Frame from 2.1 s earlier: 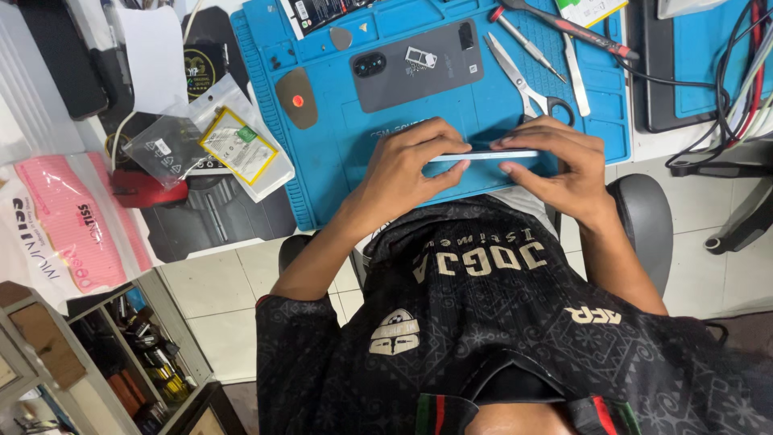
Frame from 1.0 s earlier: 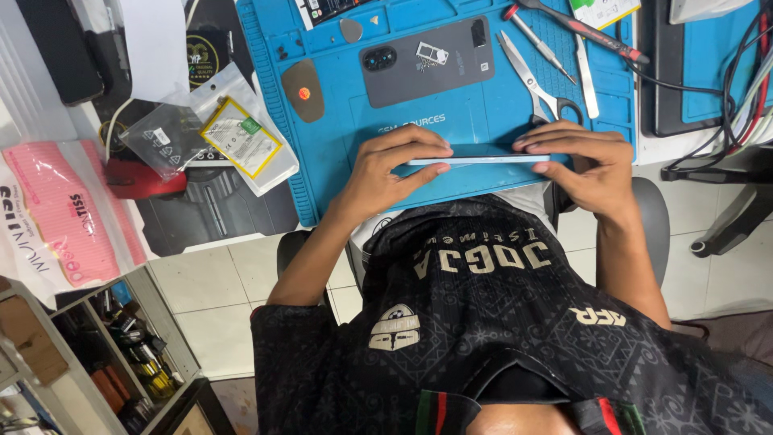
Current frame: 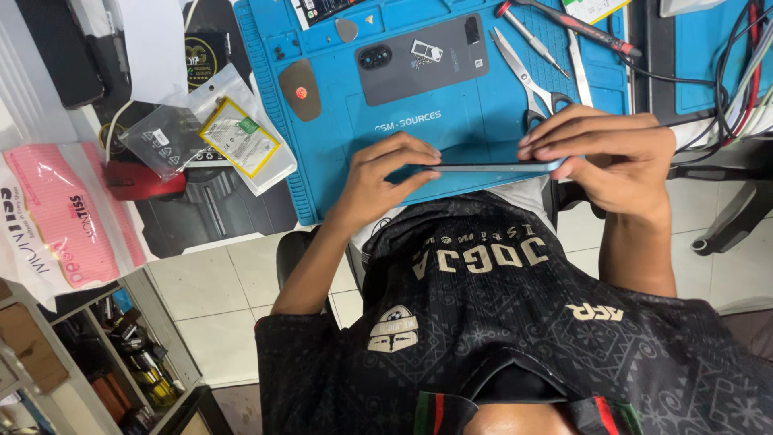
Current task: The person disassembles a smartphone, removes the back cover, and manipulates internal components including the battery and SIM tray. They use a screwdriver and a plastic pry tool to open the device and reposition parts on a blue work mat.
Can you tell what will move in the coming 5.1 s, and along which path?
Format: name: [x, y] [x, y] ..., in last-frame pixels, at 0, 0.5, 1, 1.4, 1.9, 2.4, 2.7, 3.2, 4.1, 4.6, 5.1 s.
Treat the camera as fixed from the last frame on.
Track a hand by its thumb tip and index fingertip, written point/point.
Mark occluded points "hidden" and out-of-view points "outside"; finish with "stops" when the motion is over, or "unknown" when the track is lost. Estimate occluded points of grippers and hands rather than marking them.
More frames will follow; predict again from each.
light blue smartphone: [493, 163] [510, 166] [506, 169] [502, 169] [501, 173] [493, 174] [446, 144] [454, 158] [496, 155] [519, 158] [501, 162]
left hand: [437, 176]/[436, 161] [470, 196]/[462, 152] [475, 180]/[467, 162] [496, 179]/[487, 159] [508, 178]/[498, 166] [497, 175]/[485, 168] [436, 143]/[427, 133] [467, 173]/[445, 148] [470, 166]/[448, 147] [491, 170]/[483, 150] [479, 171]/[465, 159]
right hand: [550, 169]/[547, 147] [483, 181]/[498, 137] [508, 178]/[514, 154] [514, 174]/[516, 154] [512, 177]/[517, 156] [526, 172]/[520, 151] [486, 150]/[480, 133] [482, 166]/[501, 145] [526, 145]/[576, 114] [515, 160]/[564, 111] [573, 154]/[564, 141]

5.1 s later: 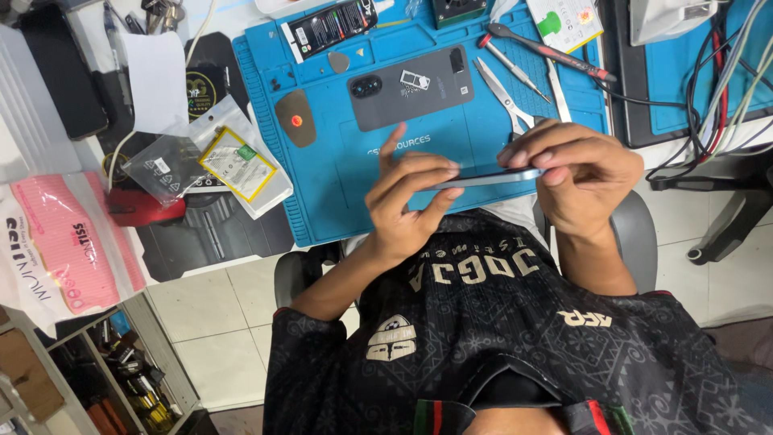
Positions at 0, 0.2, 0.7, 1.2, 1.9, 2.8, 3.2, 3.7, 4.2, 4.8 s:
light blue smartphone: [486, 179] [481, 175] [486, 156] [494, 181] [489, 138] [482, 103] [479, 110] [489, 110] [518, 81] [517, 139]
left hand: [466, 187]/[453, 177] [476, 187]/[465, 171] [452, 157]/[447, 143] [469, 134]/[486, 121] [492, 152]/[498, 120] [473, 184]/[495, 120] [453, 182]/[498, 116] [454, 194]/[502, 123] [490, 124]/[474, 103] [484, 157]/[470, 135]
right hand: [549, 170]/[542, 158] [539, 151]/[538, 142] [519, 156]/[521, 116] [510, 173]/[475, 82] [485, 96]/[488, 47] [498, 32]/[518, 13] [500, 23]/[515, 12] [526, 21]/[540, 12] [550, 51]/[569, 28] [559, 136]/[584, 109]

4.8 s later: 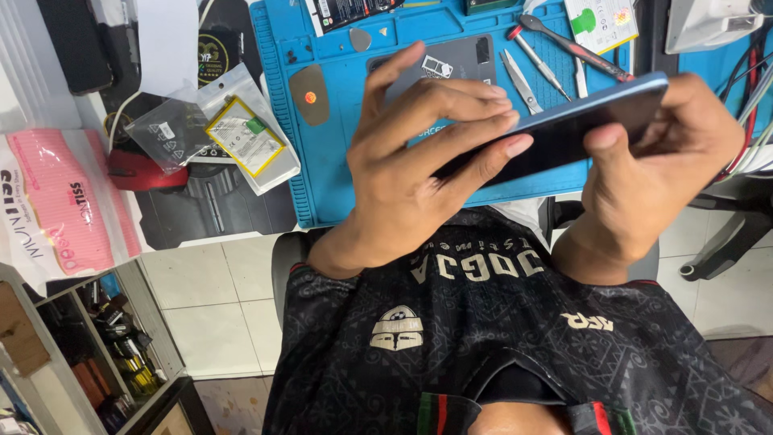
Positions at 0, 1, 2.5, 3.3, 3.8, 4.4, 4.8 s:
light blue smartphone: [556, 135] [532, 92] [519, 113] [460, 144] [453, 148] stops
left hand: [520, 151]/[511, 125] [511, 165]/[493, 51] [443, 187]/[379, 38] [400, 188]/[398, 110] [405, 193]/[392, 112] [429, 68]/[434, 54] [431, 67]/[428, 50]
right hand: [602, 136]/[625, 112] [580, 176]/outside [553, 151]/outside [488, 186]/[485, 109] [486, 185]/[486, 120] [459, 74]/[451, 56] [463, 64]/[460, 53]

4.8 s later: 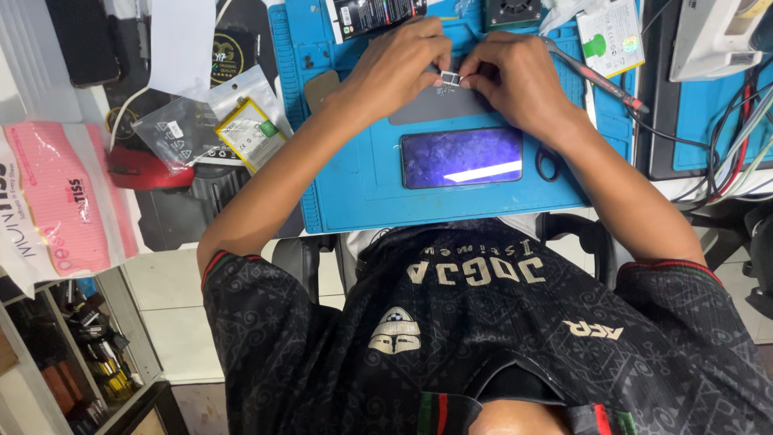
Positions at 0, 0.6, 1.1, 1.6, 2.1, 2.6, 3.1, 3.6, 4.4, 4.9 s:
small white SIM tray: [449, 79] [485, 60] [478, 55] [478, 61] [463, 66] [475, 45] [497, 31] [506, 25] [504, 34] [510, 39]
left hand: [438, 83]/[436, 66] [473, 65]/[478, 53] [470, 53]/[469, 48] [472, 54]/[471, 52] [469, 75]/[462, 80] [472, 49]/[471, 57] [478, 50]/[487, 34] [480, 44]/[488, 25] [480, 45]/[483, 22] [482, 45]/[487, 31]
right hand: [469, 82]/[467, 71] [505, 48]/[507, 39] [513, 33]/[514, 36] [492, 52]/[493, 50] [473, 79]/[478, 52] [470, 64]/[474, 37] [493, 44]/[503, 19] [496, 35]/[506, 16] [495, 39]/[506, 19] [496, 38]/[509, 30]

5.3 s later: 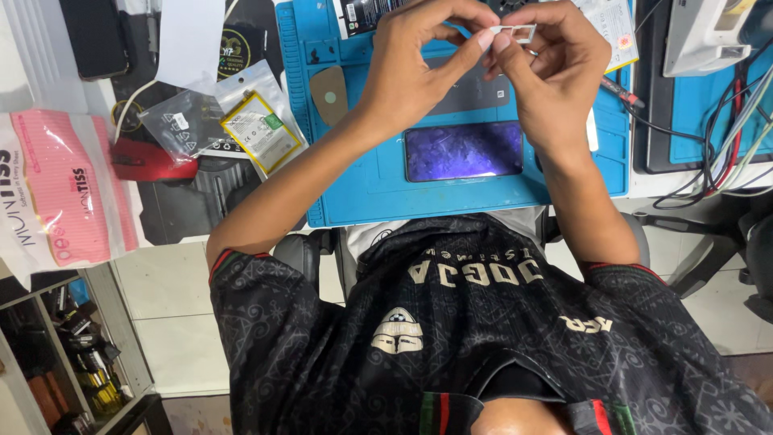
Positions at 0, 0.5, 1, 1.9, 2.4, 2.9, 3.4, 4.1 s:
light blue smartphone: [464, 151] [464, 151] [464, 151] [534, 102] [502, 112] [466, 159] [452, 171] [448, 171]
small white SIM tray: [515, 34] [497, 28] [525, 42] [602, 36] [605, 35] [566, 47] [518, 101] [508, 113]
left hand: [486, 38]/[491, 22] [468, 38]/[467, 25] [418, 195]/[402, 109] [537, 162]/[553, 68] [507, 109]/[518, 33] [481, 116]/[509, 157] [479, 129]/[481, 179] [478, 128]/[485, 178]
right hand: [499, 33]/[508, 24] [485, 35]/[498, 20] [517, 49]/[521, 23] [598, 43]/[602, 16] [602, 45]/[605, 16] [562, 58]/[565, 19] [522, 115]/[500, 84] [523, 125]/[484, 100]

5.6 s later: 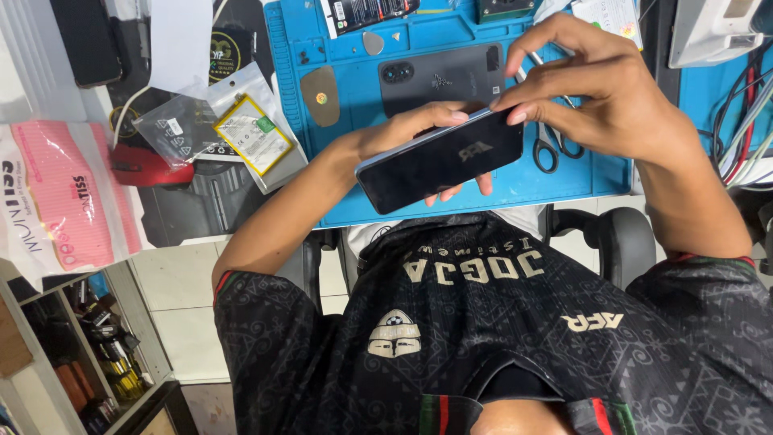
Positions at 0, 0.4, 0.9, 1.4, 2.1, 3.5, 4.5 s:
light blue smartphone: [442, 160] [449, 157] [472, 117] [458, 104] [469, 98] stops
left hand: [459, 112]/[494, 145] [463, 108]/[511, 122] [421, 80]/[510, 85] [404, 72]/[487, 79] [417, 75]/[493, 85] [419, 76]/[497, 87] [421, 76]/[500, 87]
right hand: [515, 119]/[504, 102] [518, 105]/[509, 87] [605, 38]/outside [544, 67]/[545, 19] [479, 148]/[522, 51] stops

